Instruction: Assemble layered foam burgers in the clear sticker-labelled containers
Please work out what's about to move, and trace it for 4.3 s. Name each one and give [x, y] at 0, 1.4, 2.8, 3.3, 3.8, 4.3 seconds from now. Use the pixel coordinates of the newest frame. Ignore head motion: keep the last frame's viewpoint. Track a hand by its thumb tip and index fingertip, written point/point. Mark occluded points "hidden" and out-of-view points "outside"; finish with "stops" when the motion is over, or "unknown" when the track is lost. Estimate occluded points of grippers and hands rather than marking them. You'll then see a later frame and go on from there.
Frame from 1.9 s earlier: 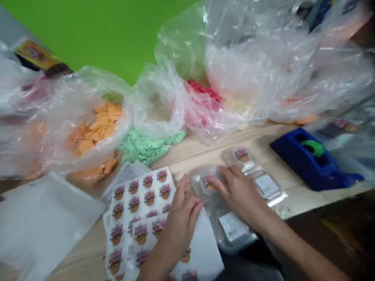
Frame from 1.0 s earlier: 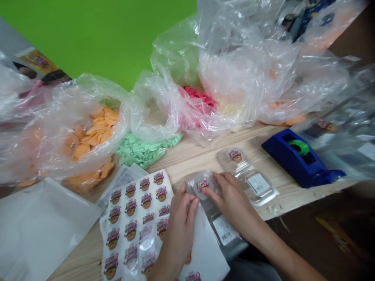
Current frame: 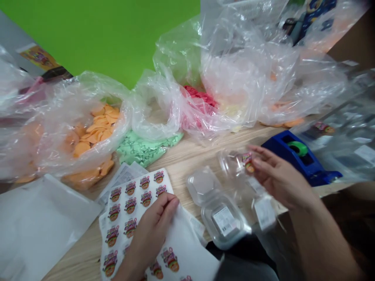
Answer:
burger sticker sheet: [176, 251] [160, 253] [184, 254] [186, 255] [168, 262] [169, 252]
clear clamshell container: [251, 187] [247, 175] [247, 175] [247, 175] hidden hidden
clear clamshell container: [216, 207] [216, 207] [214, 207] [213, 205] [248, 176] [249, 176]
left hand: [176, 200]/[177, 212] [156, 190]/[156, 200] [196, 205]/[199, 210] [193, 204]/[196, 208] [164, 196]/[163, 210] [153, 191]/[160, 193]
right hand: [246, 159]/[243, 149] [209, 255]/[192, 252] [204, 176]/[209, 162] [201, 189]/[209, 169] [237, 158]/[239, 146] [188, 225]/[186, 209]

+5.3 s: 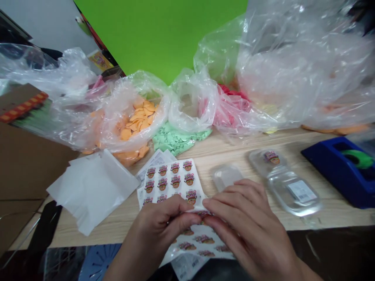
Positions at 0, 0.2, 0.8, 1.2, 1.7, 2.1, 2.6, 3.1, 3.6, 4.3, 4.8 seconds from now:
burger sticker sheet: [196, 238] [198, 238] [208, 232] [208, 238] [207, 234] [207, 227] [208, 226] [213, 225] [219, 235] [234, 241] [224, 236]
clear clamshell container: [229, 181] [229, 181] [229, 181] [229, 181] [229, 181] [245, 198] [244, 204] [244, 202] [243, 208] [242, 200] [279, 205]
burger logo sticker: hidden hidden [209, 209] [238, 173] [232, 175] [231, 175] [231, 181] [234, 182] [230, 183] [232, 183] [264, 172]
left hand: [198, 215]/[194, 226] [194, 217]/[186, 230] [196, 205]/[190, 214] [195, 193]/[197, 202] [212, 197]/[223, 184] [216, 192]/[220, 170] [220, 184]/[220, 175] [218, 181]/[220, 173] [218, 195]/[217, 183] [230, 198]/[214, 178] [211, 197]/[203, 172]
right hand: [215, 218]/[207, 208] [213, 222]/[203, 213] [218, 216]/[214, 215] [247, 169]/[247, 159] [236, 168]/[236, 153] [233, 170]/[241, 158] [233, 178]/[235, 170] [234, 178]/[236, 168] [233, 185]/[236, 180] [235, 185]/[241, 176] [265, 168]/[262, 166]

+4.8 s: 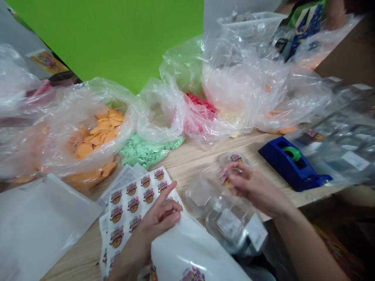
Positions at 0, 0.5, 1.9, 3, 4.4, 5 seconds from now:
burger sticker sheet: [196, 254] [195, 253] [173, 276] [204, 259] [166, 241] [167, 250]
clear clamshell container: [241, 207] [247, 177] [247, 177] [247, 177] hidden hidden
clear clamshell container: [214, 209] [214, 209] [214, 209] [213, 210] [249, 177] [249, 177]
burger logo sticker: [227, 177] [237, 158] [237, 158] [237, 158] hidden hidden
burger logo sticker: hidden hidden [201, 193] [197, 198] [238, 157] [238, 157]
burger logo sticker: hidden hidden hidden hidden [198, 218] [191, 226]
left hand: [181, 213]/[176, 185] [164, 195]/[162, 195] [182, 230]/[189, 215] [201, 213]/[186, 187] [144, 210]/[141, 192] [148, 207]/[149, 214]
right hand: [227, 173]/[227, 171] [214, 222]/[201, 187] [201, 184]/[199, 170] [200, 195]/[202, 181] [199, 227]/[185, 198] [207, 231]/[195, 232]

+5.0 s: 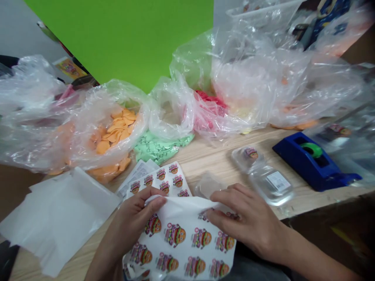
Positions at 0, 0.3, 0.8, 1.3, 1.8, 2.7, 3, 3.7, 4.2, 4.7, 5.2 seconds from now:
burger sticker sheet: [182, 238] [165, 258] [197, 255] [214, 251] [234, 249] [221, 241] [208, 224] [164, 252] [183, 251] [192, 247] [206, 244]
clear clamshell container: [211, 189] [211, 189] [211, 189] [223, 204] [224, 197] [264, 174] stops
burger logo sticker: [206, 215] [218, 177] [211, 187] [208, 187] [210, 189] [253, 153] stops
burger logo sticker: hidden hidden hidden hidden hidden hidden [246, 213] [234, 171] [204, 181] [202, 181] [206, 185]
left hand: [163, 198]/[163, 205] [168, 216]/[170, 226] [203, 225]/[205, 234] [204, 207]/[207, 213] [202, 201]/[205, 207] [179, 195]/[178, 201] [166, 187]/[162, 188] [164, 204]/[163, 210] [200, 219]/[200, 224] [199, 205]/[202, 209] [206, 199]/[207, 201]
right hand: [220, 223]/[208, 223] [224, 171]/[223, 172] [210, 180]/[209, 183] [211, 189]/[213, 184] [213, 190]/[217, 176] [255, 152]/[256, 149] [246, 207]/[227, 183] [239, 167]/[234, 167] [203, 174]/[202, 177] [203, 181]/[207, 177] [208, 183]/[211, 179]

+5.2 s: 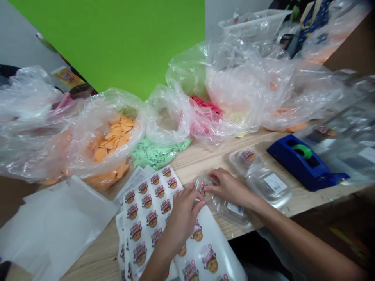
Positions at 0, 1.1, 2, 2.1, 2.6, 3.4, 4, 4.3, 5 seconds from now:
burger sticker sheet: [205, 250] [208, 243] [196, 240] [193, 240] [192, 235] [190, 224] [186, 226] [185, 231] [198, 255]
clear clamshell container: [221, 200] [266, 177] [261, 173] stops
burger logo sticker: [203, 189] [258, 159] [246, 156] stops
burger logo sticker: hidden hidden hidden hidden hidden [227, 223] [222, 229] [215, 240] [210, 185]
left hand: [203, 203]/[205, 206] [189, 203]/[189, 209] [182, 210]/[183, 193] [175, 207]/[177, 189] [170, 202]/[172, 191] [160, 192]/[161, 208] [167, 194]/[165, 206] [169, 195]/[167, 208] [195, 216]/[198, 228]
right hand: [205, 187]/[209, 183] [259, 161]/[255, 139] [246, 154]/[245, 146] [250, 151]/[247, 142] [215, 201]/[217, 197] [228, 225]/[215, 214] [227, 227]/[215, 224] [230, 253]/[210, 252] [215, 178]/[214, 170]

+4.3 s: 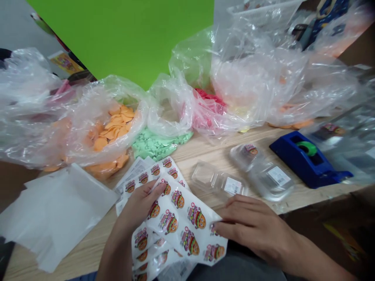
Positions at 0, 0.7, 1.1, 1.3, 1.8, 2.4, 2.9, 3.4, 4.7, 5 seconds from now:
burger sticker sheet: [185, 220] [196, 243] [195, 240] [197, 237] [200, 237] [185, 235] [191, 248] [169, 232] [184, 222] [186, 227]
clear clamshell container: [219, 182] [219, 182] [219, 182] [219, 182] [210, 191] [228, 193] [216, 188] [273, 173] [261, 174] [261, 174]
burger logo sticker: [216, 229] [211, 177] [199, 179] [198, 180] [200, 178] [228, 176] [222, 171] [273, 151] [250, 153] [250, 153]
left hand: [169, 185]/[167, 198] [195, 206]/[197, 218] [195, 207]/[195, 217] [197, 203]/[196, 211] [199, 206]/[198, 217] [168, 198]/[175, 190] [197, 197]/[208, 190] [167, 182]/[168, 184] [157, 193]/[156, 192] [159, 193]/[155, 204]
right hand: [229, 242]/[209, 240] [216, 171]/[216, 163] [201, 172]/[200, 162] [200, 173]/[197, 161] [203, 178]/[207, 167] [232, 177]/[229, 152] [223, 184]/[216, 152] [255, 162]/[259, 140] [209, 219]/[196, 199] [210, 219]/[194, 205]

